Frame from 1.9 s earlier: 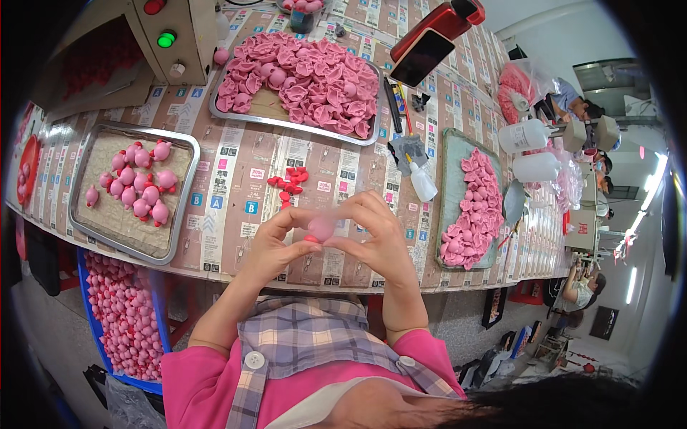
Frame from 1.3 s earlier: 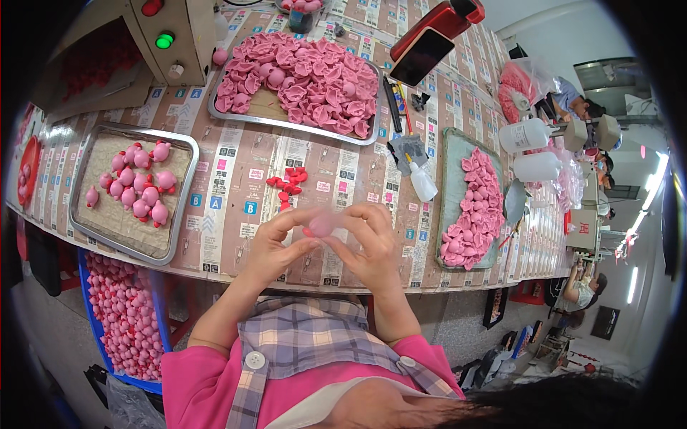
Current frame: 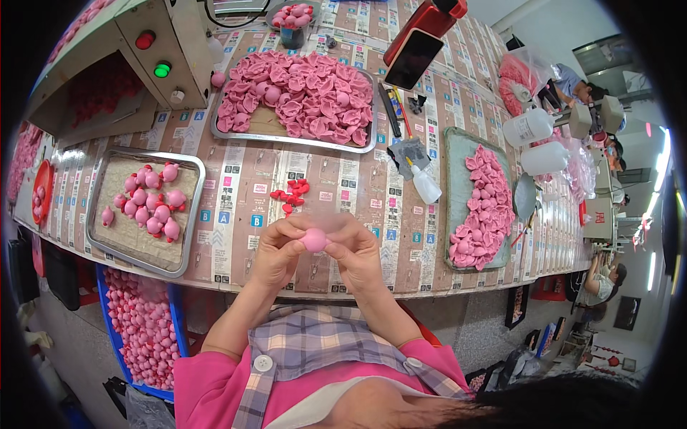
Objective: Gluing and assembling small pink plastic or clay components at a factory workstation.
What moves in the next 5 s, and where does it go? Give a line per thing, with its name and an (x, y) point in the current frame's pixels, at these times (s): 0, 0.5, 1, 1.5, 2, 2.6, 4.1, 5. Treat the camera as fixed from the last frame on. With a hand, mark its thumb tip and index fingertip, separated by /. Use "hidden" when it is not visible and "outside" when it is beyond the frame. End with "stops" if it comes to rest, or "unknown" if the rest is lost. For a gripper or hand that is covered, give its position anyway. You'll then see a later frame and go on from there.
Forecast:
pink round toy with red base: (315, 240) (314, 242) (322, 241) (327, 239) (324, 236) (321, 239) (138, 214) hidden
left hand: (303, 246)/(298, 237) (303, 249)/(297, 239) (320, 250)/(312, 223) (331, 254)/(321, 223) (327, 250)/(320, 226) (322, 253)/(320, 229) (153, 203)/(141, 195) (251, 125)/(250, 113)
right hand: (327, 249)/(333, 241) (326, 250)/(333, 242) (325, 253)/(332, 231) (335, 245)/(329, 221) (337, 241)/(340, 224) (333, 249)/(341, 236) (324, 208)/(323, 198) (340, 222)/(344, 212)

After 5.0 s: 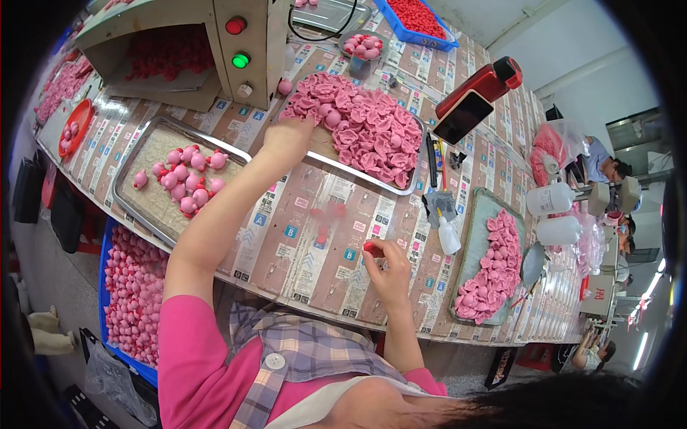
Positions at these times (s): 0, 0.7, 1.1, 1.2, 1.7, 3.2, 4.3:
pink plastic half shell: hidden (342, 181) (350, 239) (349, 245) (340, 247) (354, 252) (345, 242)
small red plastic base: (370, 248) (372, 246) (345, 264) (350, 265) (346, 256) hidden (342, 253)
left hand: (305, 139)/(306, 128) (339, 180)/(343, 165) (340, 243)/(347, 226) (339, 248)/(346, 231) (339, 236)/(345, 234) (349, 256)/(354, 243) (344, 260)/(350, 227)
right hand: (367, 252)/(372, 244) (366, 255)/(367, 241) (348, 269)/(346, 250) (355, 268)/(349, 251) (354, 258)/(347, 242) (362, 255)/(362, 240) (434, 242)/(446, 247)

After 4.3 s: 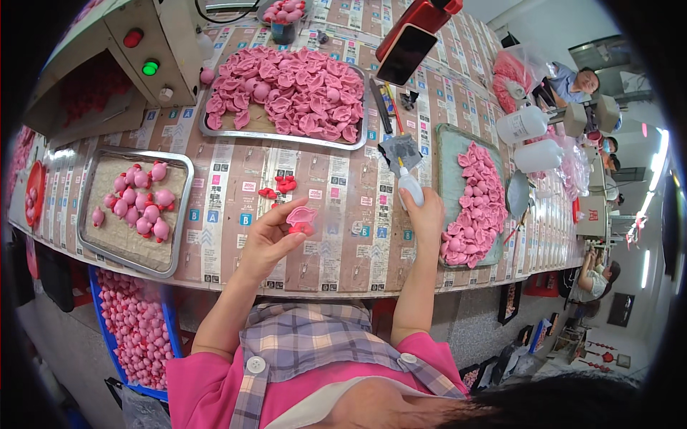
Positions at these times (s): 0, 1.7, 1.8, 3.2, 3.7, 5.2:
pink plastic half shell: (301, 217) (309, 228) (309, 228) hidden (306, 229) (304, 228)
small white glue bottle: (410, 189) (377, 248) (378, 248) (364, 249) (384, 253) (373, 259)
left hand: (304, 236)/(303, 200) (310, 247)/(310, 214) (310, 247)/(311, 215) unknown
right hand: (404, 192)/(419, 194) (374, 264)/(397, 228) (372, 265)/(396, 228) (346, 261)/(379, 234) (371, 274)/(402, 239) (357, 270)/(385, 242)

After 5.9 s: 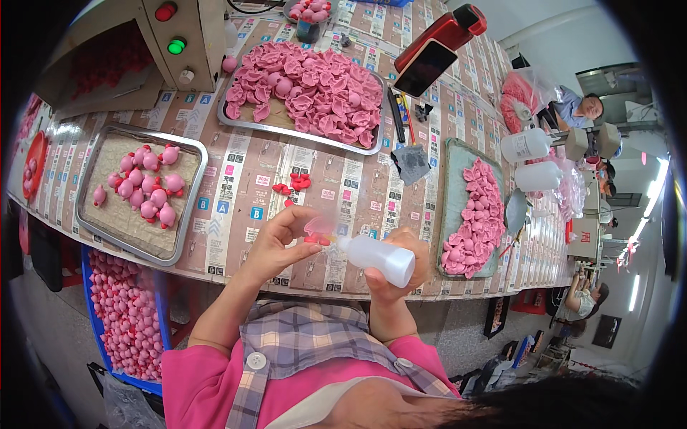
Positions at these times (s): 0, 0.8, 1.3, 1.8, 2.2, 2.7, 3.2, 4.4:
pink plastic half shell: (319, 226) (310, 221) (302, 216) (302, 214) (299, 219) (312, 226) (326, 235) (310, 228)
small red plastic base: (317, 239) (309, 233) (302, 229) (301, 227) (299, 231) (311, 238) (319, 245) hidden
small white glue bottle: (379, 258) (431, 195) (422, 195) stops
pink plastic half shell: hidden hidden (476, 179) (459, 183) (340, 227) (343, 236) (331, 235) (313, 226)
left hand: (320, 248)/(319, 215) (311, 244)/(311, 211) (304, 236)/(301, 202) (304, 234)/(303, 201) (301, 238)/(299, 205) (313, 246)/(314, 213) (324, 253)/(327, 226) (300, 231)/(305, 209)
right hand: (358, 271)/(389, 242) (428, 196)/(438, 191) (472, 181)/(476, 177) (454, 185)/(457, 180) (342, 236)/(349, 223) (348, 239)/(351, 223) (338, 248)/(342, 224) (315, 241)/(326, 219)

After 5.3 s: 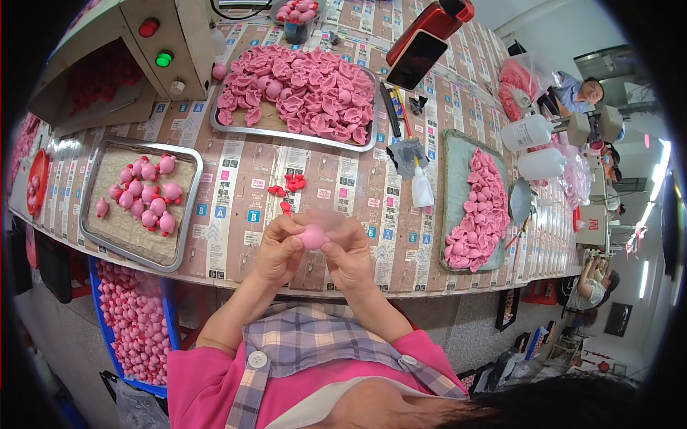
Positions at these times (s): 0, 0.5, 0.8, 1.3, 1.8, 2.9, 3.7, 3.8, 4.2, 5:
small red plastic base: hidden (308, 231) (313, 233) (313, 236) (313, 237) (310, 233) (334, 249) (332, 247) (333, 244) (329, 240)
left hand: (298, 243)/(296, 232) (319, 241)/(312, 217) (323, 249)/(321, 225) (322, 250)/(321, 230) (323, 250)/(321, 229) (320, 246)/(318, 227) (308, 237)/(333, 228) (306, 235)/(333, 224) (318, 242)/(332, 226) (318, 240)/(332, 219)
right hand: (326, 245)/(331, 236) (325, 244)/(328, 223) (322, 250)/(327, 226) (322, 252)/(325, 236) (322, 251)/(322, 235) (320, 250)/(327, 226) (314, 252)/(325, 227) (317, 249)/(328, 222) (323, 250)/(327, 227) (324, 250)/(324, 227)

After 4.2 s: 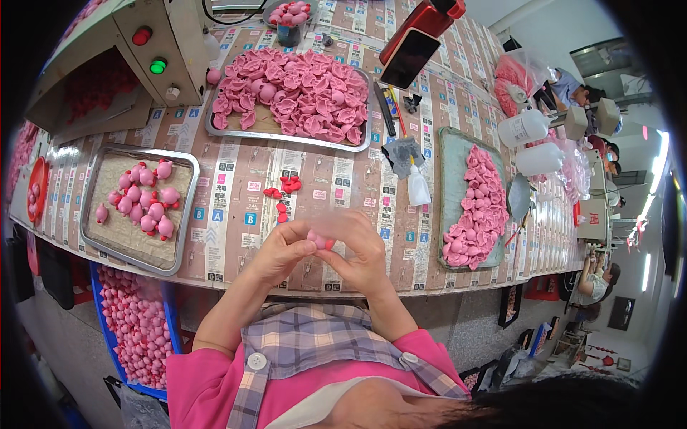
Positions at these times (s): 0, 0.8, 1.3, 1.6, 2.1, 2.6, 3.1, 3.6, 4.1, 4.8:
small red plastic base: (328, 245) (324, 241) (329, 243) (330, 243) (331, 243) (331, 244) (331, 242) (325, 256) (318, 248) (309, 242)
left hand: (313, 243)/(327, 227) (312, 241)/(327, 220) (312, 243)/(328, 225) (313, 239)/(330, 228) (315, 239)/(332, 228) (313, 238)/(330, 231) (312, 236)/(331, 229) (308, 238)/(330, 245) (300, 227)/(321, 243) (298, 218)/(311, 231)
right hand: (318, 250)/(321, 228) (319, 251)/(318, 227) (319, 250)/(321, 227) (318, 249)/(323, 229) (319, 251)/(323, 229) (319, 251)/(323, 229) (319, 249)/(323, 227) (333, 236)/(333, 216) (348, 220)/(351, 225) (316, 243)/(320, 231)

